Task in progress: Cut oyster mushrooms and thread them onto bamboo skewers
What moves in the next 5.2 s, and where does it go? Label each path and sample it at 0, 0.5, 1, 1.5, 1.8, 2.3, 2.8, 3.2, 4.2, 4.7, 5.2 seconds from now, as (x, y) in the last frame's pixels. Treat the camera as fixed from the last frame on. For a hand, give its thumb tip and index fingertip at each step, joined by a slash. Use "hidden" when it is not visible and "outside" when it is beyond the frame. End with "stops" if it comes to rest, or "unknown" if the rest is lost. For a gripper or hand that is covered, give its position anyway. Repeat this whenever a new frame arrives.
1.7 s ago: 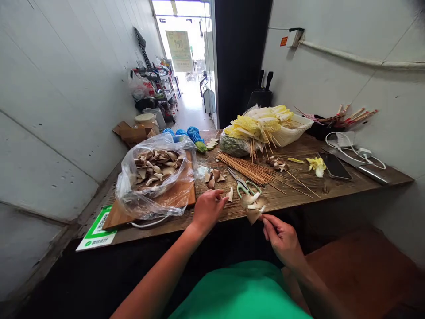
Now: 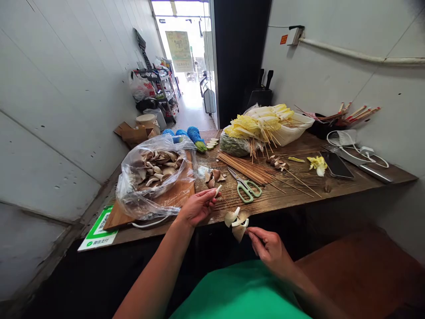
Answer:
small oyster mushroom piece: (217, 191) (219, 193) (226, 199) (228, 199) (223, 195) (222, 191) (221, 191) (220, 191) (217, 190) (218, 189) (228, 199)
left hand: (216, 192)/(217, 191) (218, 195)/(220, 193) (226, 203)/(226, 201) (228, 203)/(229, 202) (222, 196)/(222, 195) (222, 196)/(223, 193) (221, 196)/(222, 192) (219, 194)/(221, 191) (216, 192)/(218, 192) (217, 192)/(219, 190) (227, 202)/(228, 200)

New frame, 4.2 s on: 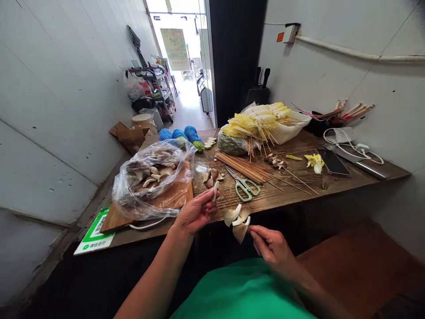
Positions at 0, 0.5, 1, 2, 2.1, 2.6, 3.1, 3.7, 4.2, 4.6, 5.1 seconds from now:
bamboo skewer with oyster mushrooms: (240, 226) (241, 227) (240, 226) (235, 226) (234, 225) (239, 214) (244, 210) (240, 213) (239, 213) (238, 215) (237, 223)
pale oyster mushroom piece: (232, 215) (232, 217) (231, 215) (228, 214) (228, 213) (232, 206) (238, 202) (235, 203) (234, 204) (232, 206) (229, 212)
small oyster mushroom piece: (215, 190) (216, 189) (226, 198) (225, 196) (227, 197) (236, 194) (241, 192) (237, 194) (236, 194) (234, 196) (231, 202)
brown oyster mushroom piece: (209, 183) (209, 183) (209, 183) (209, 183) (209, 183) (209, 183) (209, 183) (212, 181) (216, 192) stops
left hand: (215, 192)/(217, 192) (216, 192)/(217, 190) (225, 202)/(226, 199) (225, 202)/(228, 204) (226, 203)/(228, 205) (217, 193)/(218, 190) (215, 186)/(209, 181) (209, 186)/(208, 185) (214, 194)/(216, 190) (217, 197)/(214, 184) (213, 191)/(214, 188)
right hand: (252, 234)/(244, 237) (251, 236)/(243, 238) (250, 234)/(242, 238) (244, 232)/(244, 244) (244, 230)/(244, 244) (247, 220)/(245, 232) (252, 218)/(246, 223) (249, 219)/(243, 226) (247, 220)/(240, 227) (246, 222)/(241, 228) (245, 227)/(242, 237)

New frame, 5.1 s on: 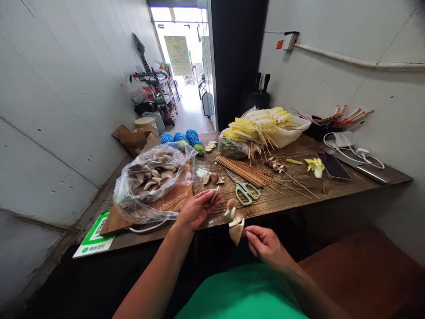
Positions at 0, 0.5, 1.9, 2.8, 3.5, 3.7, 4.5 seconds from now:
bamboo skewer with oyster mushrooms: (236, 227) (237, 227) (236, 227) (228, 213) (231, 202) (231, 203) (246, 207)
pale oyster mushroom piece: (229, 216) (228, 219) (228, 217) (220, 208) hidden hidden hidden
brown oyster mushroom piece: (215, 194) (213, 195) (218, 200) (221, 197) (222, 189) (221, 189) (235, 190)
left hand: (213, 194)/(215, 192) (210, 194)/(213, 192) (217, 202)/(218, 200) (222, 200)/(224, 199) (231, 208)/(228, 198) (232, 207)/(229, 198) (209, 182)/(209, 180)
right hand: (245, 232)/(241, 241) (245, 233)/(242, 243) (244, 233)/(240, 241) (236, 218)/(236, 228) (238, 211)/(234, 220) (238, 212)/(234, 221) (254, 215)/(248, 220)

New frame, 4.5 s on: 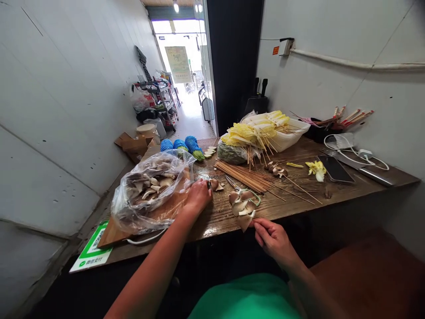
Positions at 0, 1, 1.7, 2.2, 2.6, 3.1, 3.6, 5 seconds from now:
bamboo skewer with oyster mushrooms: (246, 215) (230, 231) (230, 231) (236, 228) (246, 222) (247, 220) (246, 220) (238, 226)
brown oyster mushroom piece: (234, 198) (216, 215) (216, 215) (222, 212) (232, 207) (235, 205) (233, 204) (225, 211)
brown-capped oyster mushroom piece: (208, 184) (209, 196) (207, 197) (211, 197) hidden hidden hidden (209, 186)
left hand: (209, 189)/(209, 187) (209, 202)/(208, 197) (205, 199)/(204, 198) (209, 202)/(210, 199) (222, 186)/(215, 186) (219, 188)/(210, 182) (213, 191)/(214, 189) (215, 196)/(214, 196)
right hand: (254, 224)/(248, 228) (240, 239)/(235, 246) (240, 239)/(235, 246) (246, 238)/(241, 244) (255, 232)/(249, 238) (257, 230)/(250, 235) (256, 230)/(249, 236) (248, 236)/(242, 240)

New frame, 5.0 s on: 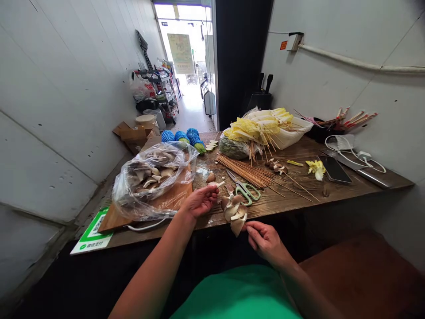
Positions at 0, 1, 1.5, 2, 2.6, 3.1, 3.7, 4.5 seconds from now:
bamboo skewer with oyster mushrooms: (237, 218) (236, 221) (237, 220) (236, 212) (223, 187) (225, 198) (224, 195) (224, 202)
white-stemmed oyster mushroom piece: (218, 185) (218, 187) (220, 189) (222, 187) (210, 173) (211, 178) (211, 178) (208, 191)
left hand: (216, 188)/(215, 188) (219, 187)/(215, 191) (222, 190)/(214, 196) (217, 183)/(221, 187) (203, 184)/(205, 183) (209, 187)/(209, 185) (211, 184)/(209, 181) (207, 184)/(206, 186)
right hand: (247, 227)/(240, 232) (246, 230)/(239, 235) (246, 229)/(240, 235) (245, 222)/(240, 227) (233, 205)/(226, 200) (232, 210)/(225, 208) (232, 206)/(228, 211) (232, 210)/(229, 217)

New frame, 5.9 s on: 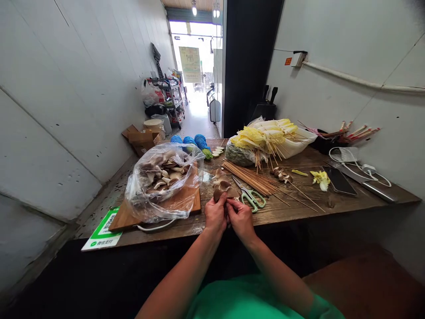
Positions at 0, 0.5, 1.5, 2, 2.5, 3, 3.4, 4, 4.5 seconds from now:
left hand: (229, 193)/(226, 195) (229, 193)/(226, 198) (220, 191)/(220, 190) (220, 188)/(220, 190) (214, 183)/(214, 184) (212, 181)/(212, 182) (224, 195)/(223, 201) (219, 188)/(221, 192) (224, 195)/(222, 198)
right hand: (227, 203)/(221, 203) (227, 205)/(222, 204) (231, 211)/(225, 208) stops

